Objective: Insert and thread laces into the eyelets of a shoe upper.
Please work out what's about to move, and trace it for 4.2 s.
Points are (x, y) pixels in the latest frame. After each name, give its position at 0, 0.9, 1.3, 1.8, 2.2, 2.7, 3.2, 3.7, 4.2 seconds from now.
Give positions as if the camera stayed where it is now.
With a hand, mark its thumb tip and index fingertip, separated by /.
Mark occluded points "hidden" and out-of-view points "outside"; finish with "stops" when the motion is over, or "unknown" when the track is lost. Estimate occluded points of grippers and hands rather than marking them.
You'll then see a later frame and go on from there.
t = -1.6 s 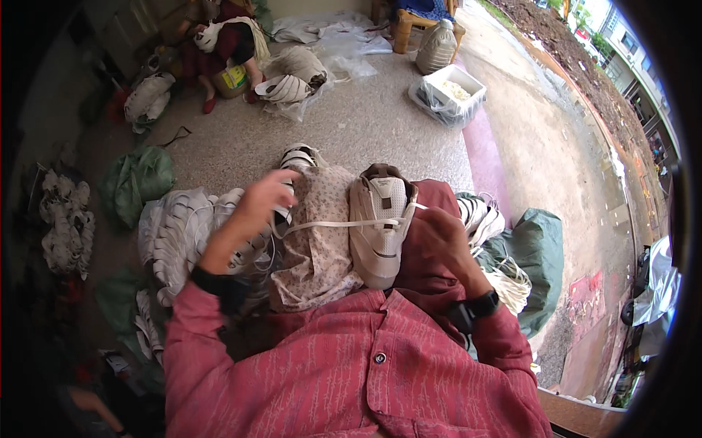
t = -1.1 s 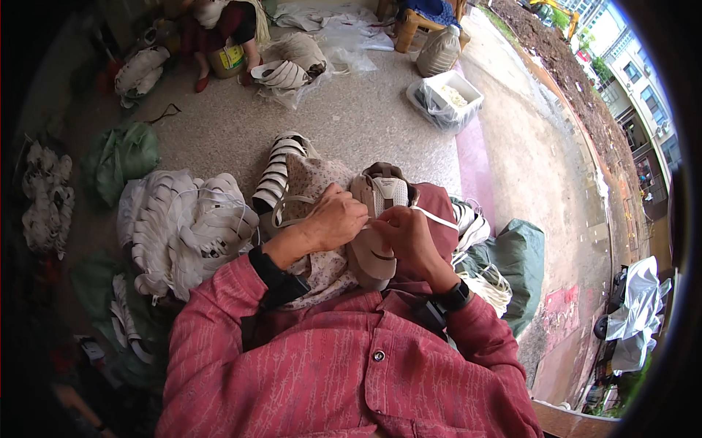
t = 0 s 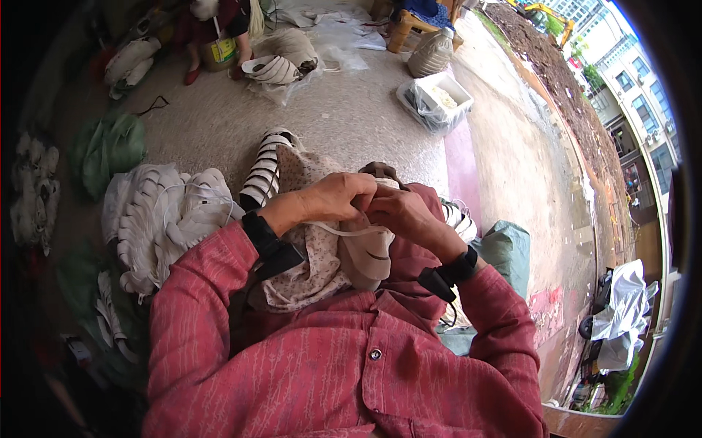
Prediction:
white and beige shoe upper: (367, 230) (381, 229) (386, 228) (379, 226) stops
flat white shoelace: (367, 228) (381, 224) (386, 216) (396, 208) (389, 216) (372, 213) (379, 215) (381, 223) (388, 221)
left hand: (361, 221)/(361, 206) (371, 227)/(365, 221) (372, 238)/(368, 225) (409, 231)/(414, 217) (395, 243)/(392, 254) (175, 178)/(184, 175) (362, 195)/(365, 188) (389, 213)/(391, 208) (391, 213)/(392, 208)
right hand: (377, 217)/(373, 214) (450, 160)/(448, 166) (555, 180)/(554, 180) (591, 210)/(590, 190) (565, 220)/(563, 209) (530, 219)/(526, 216) (412, 215)/(409, 216) (404, 225)/(401, 230) (406, 216)/(409, 203)

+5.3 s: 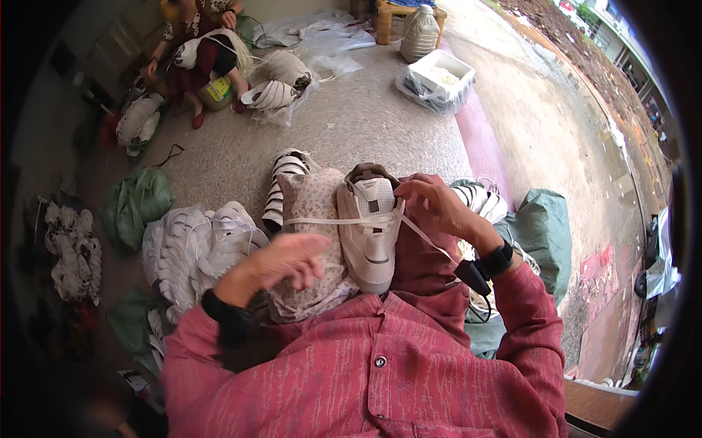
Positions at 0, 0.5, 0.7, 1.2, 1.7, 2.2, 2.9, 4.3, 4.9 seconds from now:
left hand: (314, 238)/(322, 243) (192, 196)/(198, 190) (152, 211)/(160, 201) (310, 207)/(318, 207) (352, 216)/(347, 221) (352, 205)/(355, 183) (358, 224)/(354, 214) (387, 184)/(366, 177) (383, 181)/(376, 170)
right hand: (412, 208)/(400, 196) (389, 218)/(392, 211) (386, 217)/(389, 210) (374, 220)/(374, 214) (371, 224)/(371, 218) (383, 205)/(378, 198) (391, 180)/(387, 177) (596, 254)/(599, 266) (598, 405)/(588, 408)

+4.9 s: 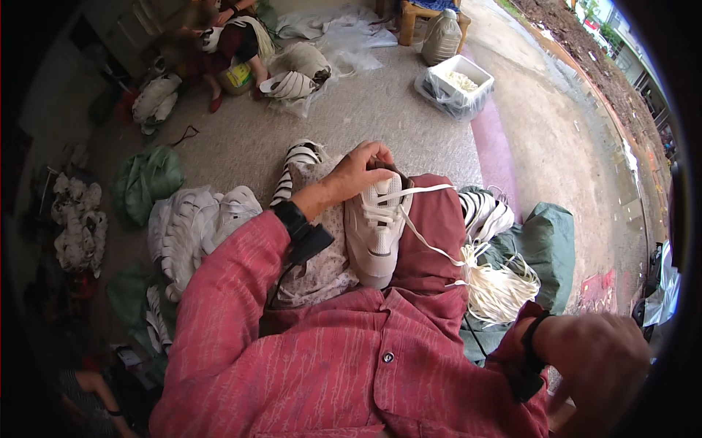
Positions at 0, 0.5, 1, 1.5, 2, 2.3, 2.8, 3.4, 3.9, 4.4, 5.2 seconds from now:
left hand: (393, 178)/(387, 166) (367, 174)/(380, 184) (123, 201)/(128, 209) (365, 190)/(364, 190) (369, 195)/(366, 195) (374, 200)/(375, 197) (374, 196)/(376, 181) (368, 198)/(367, 189) (372, 197)/(370, 194) stops
right hand: (586, 418)/(575, 420) (432, 240)/(421, 231) (583, 254)/(579, 244) (443, 215)/(443, 207) (397, 205)/(399, 205) (396, 207)/(395, 204) (400, 201)/(396, 195) (403, 200)/(402, 191) (401, 196)/(403, 194) (396, 204)/(396, 199) (401, 206)/(400, 197)

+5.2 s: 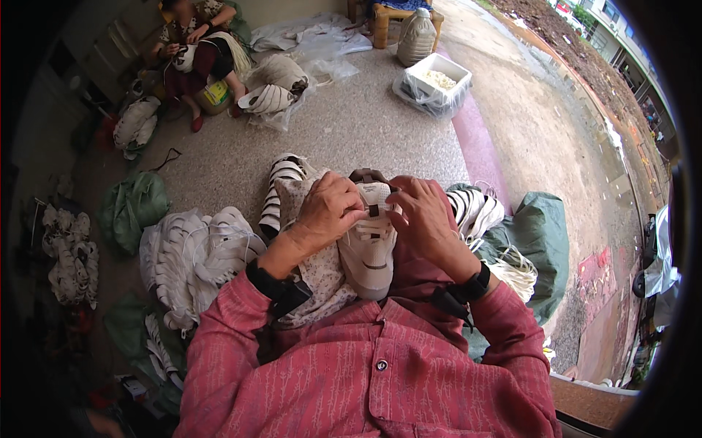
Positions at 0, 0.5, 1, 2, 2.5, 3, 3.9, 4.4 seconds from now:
left hand: (362, 214)/(358, 209) (365, 212)/(361, 210) (365, 210)/(360, 208) (359, 212)/(357, 207) (360, 223)/(361, 212) (353, 210)/(351, 199) (358, 212)/(355, 207) (284, 180)/(281, 182)
right hand: (392, 216)/(390, 207) (418, 202)/(412, 203) (397, 217)/(397, 215) (387, 214)/(384, 211) (393, 206)/(391, 200) (387, 212)/(387, 207) (384, 211)/(384, 206) (485, 158)/(477, 148)

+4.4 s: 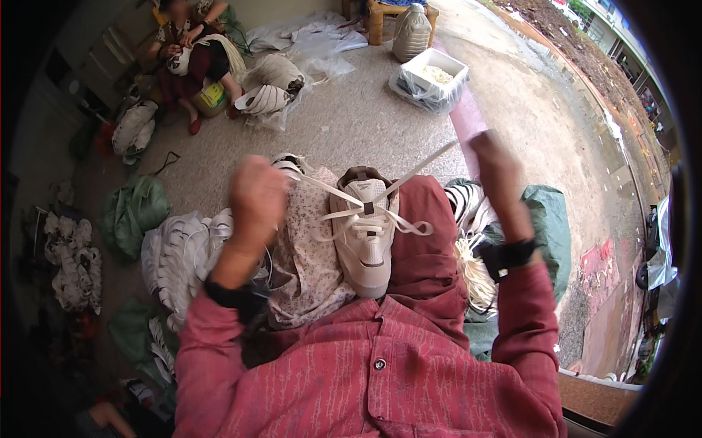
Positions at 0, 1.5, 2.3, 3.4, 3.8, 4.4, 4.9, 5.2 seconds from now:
left hand: (279, 180)/(275, 182) (203, 245)/(210, 239) (337, 206)/(338, 215) (341, 211)/(337, 221) (344, 206)/(341, 194) (344, 216)/(345, 198) (361, 220)/(352, 214) (351, 230)/(344, 220)
right hand: (482, 152)/(473, 142) (528, 234)/(524, 229) (404, 210)/(404, 210) (398, 205)/(399, 185) (400, 207)/(397, 193) (351, 208)/(349, 206) (395, 156)/(388, 162) (475, 115)/(470, 115)

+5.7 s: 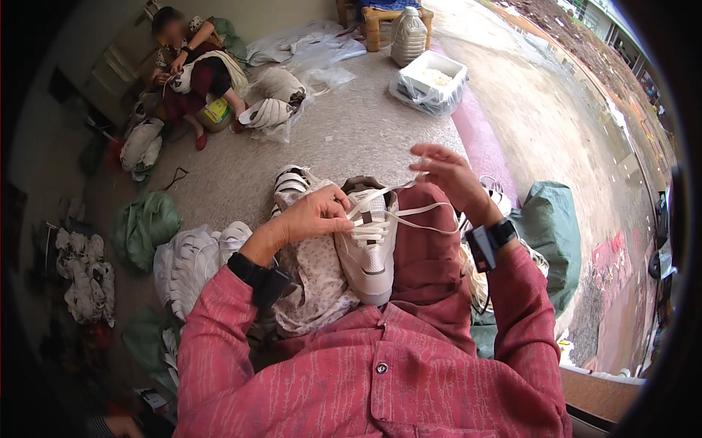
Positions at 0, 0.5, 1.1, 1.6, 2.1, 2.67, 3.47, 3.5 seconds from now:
left hand: (350, 230)/(347, 231) (384, 213)/(383, 208) (384, 216)/(379, 210) (375, 199)/(371, 197) (250, 169)/(242, 169) (366, 206)/(355, 198) (375, 191)/(363, 193) (372, 195)/(360, 195)
right hand: (426, 162)/(417, 150) (402, 217)/(395, 203) (402, 218)/(403, 206) (401, 217)/(396, 203) (406, 208)/(400, 198) (395, 216)/(390, 209) (396, 185)/(392, 177) (399, 183)/(396, 176)

